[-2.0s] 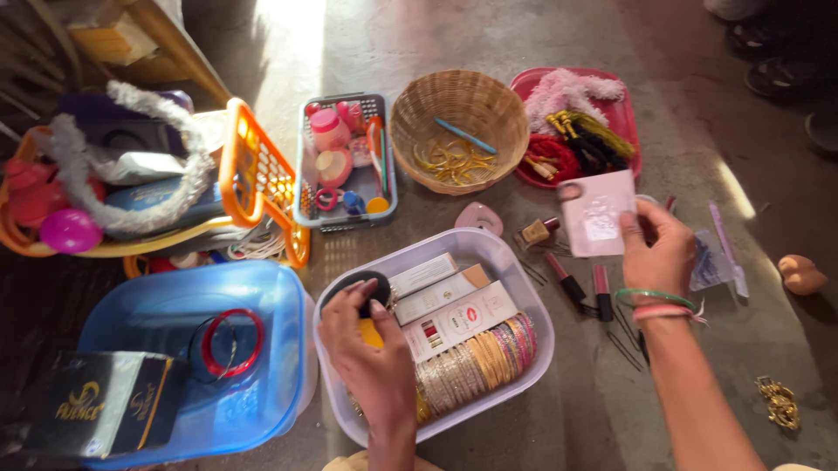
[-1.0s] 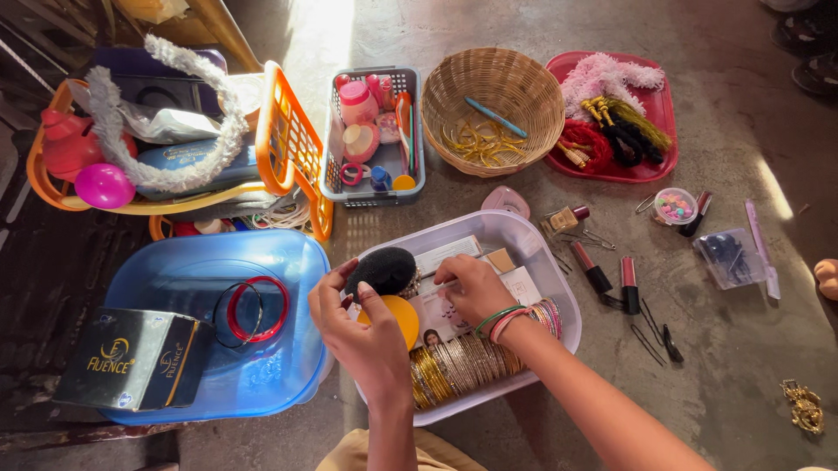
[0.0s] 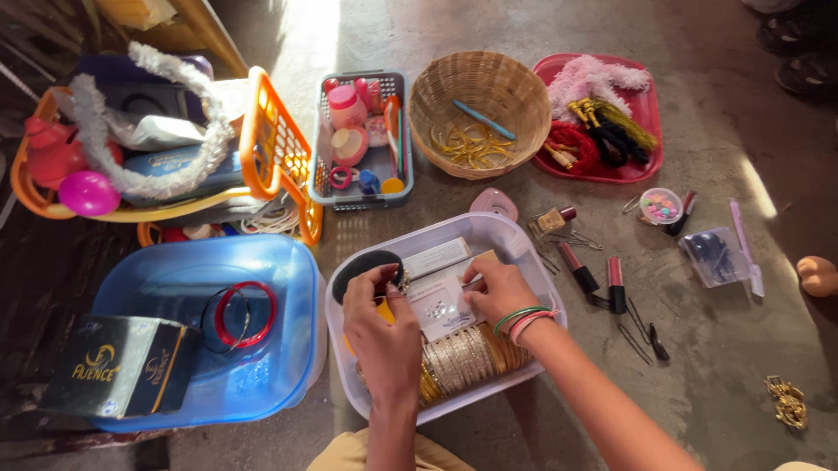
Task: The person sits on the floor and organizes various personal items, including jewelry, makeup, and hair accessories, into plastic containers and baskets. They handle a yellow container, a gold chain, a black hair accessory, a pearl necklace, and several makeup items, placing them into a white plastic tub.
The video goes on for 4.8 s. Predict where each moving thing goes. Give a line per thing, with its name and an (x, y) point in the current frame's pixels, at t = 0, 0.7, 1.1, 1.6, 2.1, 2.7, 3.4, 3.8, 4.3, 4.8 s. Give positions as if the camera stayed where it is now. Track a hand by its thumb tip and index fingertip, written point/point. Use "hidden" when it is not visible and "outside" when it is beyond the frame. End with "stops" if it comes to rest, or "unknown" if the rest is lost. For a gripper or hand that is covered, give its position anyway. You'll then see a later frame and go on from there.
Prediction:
pale pink bindi card: (439, 307) (445, 300) (456, 312) (452, 299) (452, 298) (453, 300) (453, 308) (429, 303) stops
foundation bottle with maroon cap: (554, 220) (554, 220) (550, 232) (529, 216) (478, 241) stops
maroon liquid lipstick with black cap: (682, 213) (682, 213) (682, 213) (682, 213) (682, 213) (682, 213) (682, 213) (682, 213) (688, 207) (664, 227)
left hand: (390, 289)/(390, 272) (424, 292)/(421, 274) (463, 306)/(462, 286) (441, 293)/(440, 275) (434, 293)/(431, 274) (434, 293)/(431, 276) (461, 308)/(463, 290) (482, 311)/(484, 296) stops
right hand: (467, 297)/(469, 283) (529, 243)/(524, 235) (574, 238)/(569, 219) (556, 227)/(543, 205) (495, 248)/(478, 238) (488, 245)/(488, 239) (596, 245)/(597, 237) (590, 284)/(604, 264) (660, 217)/(677, 194) (528, 248)/(532, 221)

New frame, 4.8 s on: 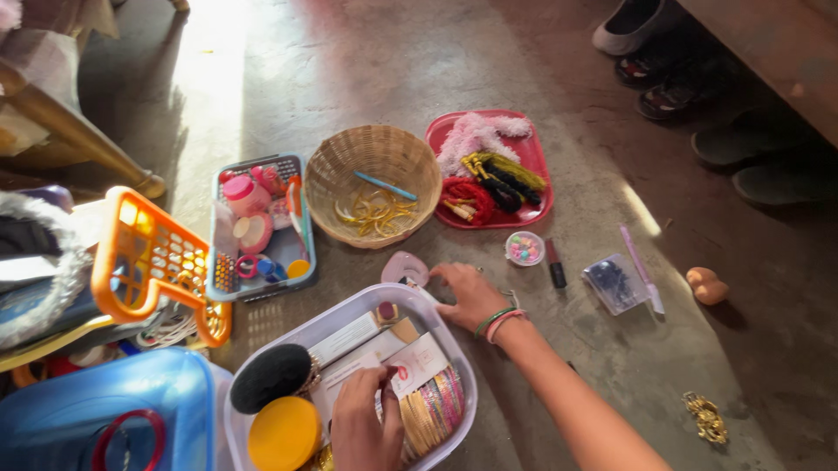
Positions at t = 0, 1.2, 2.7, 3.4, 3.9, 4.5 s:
pale pink bindi card: (343, 386) (380, 372) stops
foundation bottle with maroon cap: (388, 313) (388, 313) (438, 333) (397, 317) (403, 310) (419, 312)
small shiny black and silver cosmetic case: (411, 281) (321, 368) (387, 310) (373, 309) stops
left hand: (388, 387)/(389, 372) (340, 368)/(338, 359) (379, 327)/(375, 302) (349, 370)/(349, 349) stops
right hand: (437, 302)/(436, 274) (390, 332)/(393, 309) (441, 342)/(446, 318) (404, 317)/(402, 301) (410, 308)/(404, 289) (413, 313)/(430, 306)

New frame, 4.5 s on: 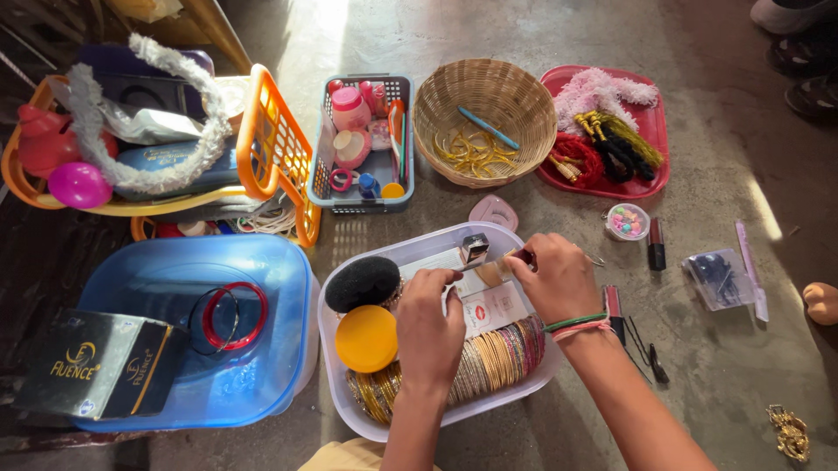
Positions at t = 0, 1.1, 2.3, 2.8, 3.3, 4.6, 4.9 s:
foundation bottle with maroon cap: (516, 260) (477, 285) (503, 290) (496, 268) (505, 286) (518, 285) (518, 285)
pink liquid lipstick with black cap: (613, 311) (613, 311) (613, 311) (613, 311) (613, 311) hidden (596, 304)
left hand: (452, 294)/(456, 279) (486, 304)/(466, 295) (495, 309)/(488, 280) (460, 294)/(452, 270) (456, 290)/(450, 270) (451, 299)/(456, 283) (462, 305)/(466, 291)
right hand: (510, 260)/(527, 257) (578, 287)/(577, 277) (511, 288)/(515, 272) (502, 282)/(508, 274) (509, 272)/(508, 262) (576, 267)/(575, 256) (579, 329)/(602, 292)

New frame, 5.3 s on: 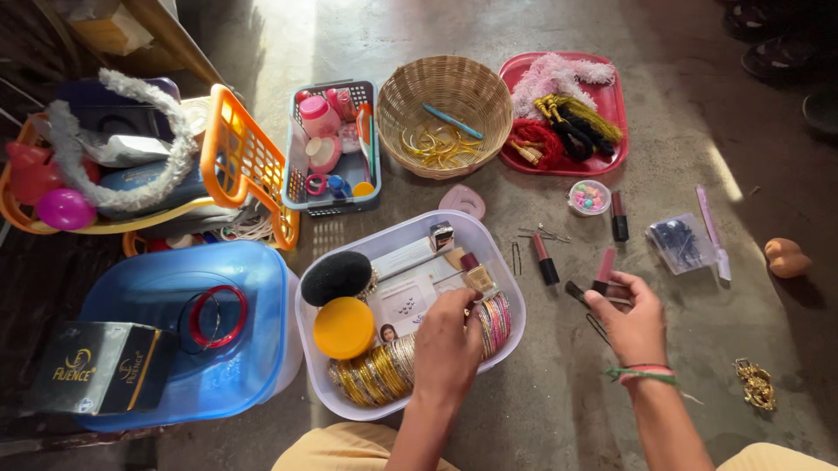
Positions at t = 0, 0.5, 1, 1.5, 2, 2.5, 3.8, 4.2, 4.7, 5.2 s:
pink liquid lipstick with black cap: (604, 273) (491, 304) (452, 300) (459, 300) (414, 289) (406, 293) (418, 292) (411, 289) (403, 291) (412, 296)
dusty rose liquid lipstick with black cap: (543, 259) (543, 259) (553, 261) (479, 300) (464, 271) (462, 270) hidden (454, 274) (463, 293) (471, 288)
left hand: (477, 311)/(475, 297) (473, 292)/(470, 279) (433, 280)/(418, 267) (470, 294)/(470, 280) (403, 267)/(397, 257) (397, 270)/(392, 259) (417, 270)/(408, 263) (413, 269)/(403, 262) (406, 268)/(395, 262) (414, 272)/(402, 263)
right hand: (588, 293)/(603, 272) (526, 298)/(519, 287) (553, 280)/(563, 263) (490, 318)/(488, 301) (465, 298)/(480, 289) (470, 298)/(477, 287) (472, 290)/(472, 271) (468, 286)/(467, 272) (456, 274)/(447, 266) (459, 277)/(450, 266)

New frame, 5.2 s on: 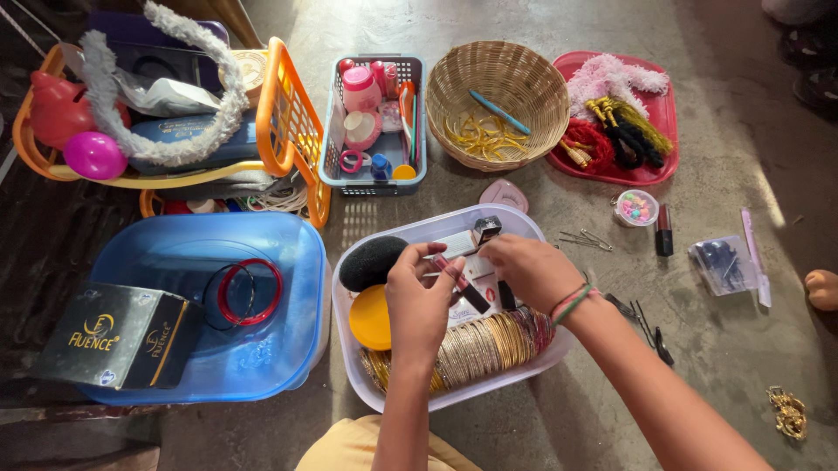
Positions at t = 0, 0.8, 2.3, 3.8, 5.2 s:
pink liquid lipstick with black cap: (462, 285) (496, 268) (498, 278) (476, 240) (471, 242)
dusty rose liquid lipstick with black cap: (504, 288) (504, 288) (504, 288) (477, 250) (472, 252)
black hair clip: (663, 347) (663, 347) hidden (677, 353) (655, 329)
left hand: (460, 260)/(446, 249) (456, 261)/(450, 250) (474, 276)/(470, 265) (453, 247)/(456, 241) (556, 348)/(550, 331)
right hand: (496, 269)/(487, 257) (490, 283)/(507, 257) (653, 301)/(651, 289) (685, 342)/(679, 328) (638, 344)/(652, 311)

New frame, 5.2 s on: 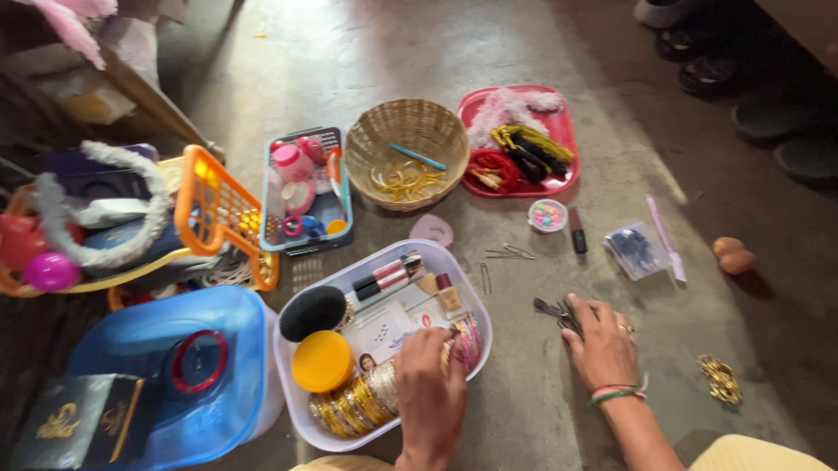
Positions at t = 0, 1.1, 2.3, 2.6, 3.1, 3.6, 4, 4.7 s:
maroon liquid lipstick with black cap: (576, 230) (589, 242) (515, 408) (495, 409) (494, 383) (499, 381) (500, 378) (503, 369)
black hair clip: (572, 319) (583, 344) stops
left hand: (455, 349)/(450, 335) (483, 329)/(466, 301) (498, 397)/(535, 401) (484, 395)/(511, 402) (497, 382)/(499, 375) (482, 365)/(491, 361) (479, 363)/(487, 358) (453, 353)/(459, 344)
right hand: (564, 335)/(572, 303) (586, 252)/(594, 247) (516, 425)/(496, 418) (495, 424)/(487, 418) (515, 395)/(497, 384) (510, 398)/(518, 374) (513, 398)/(513, 373) (532, 384)/(527, 364)

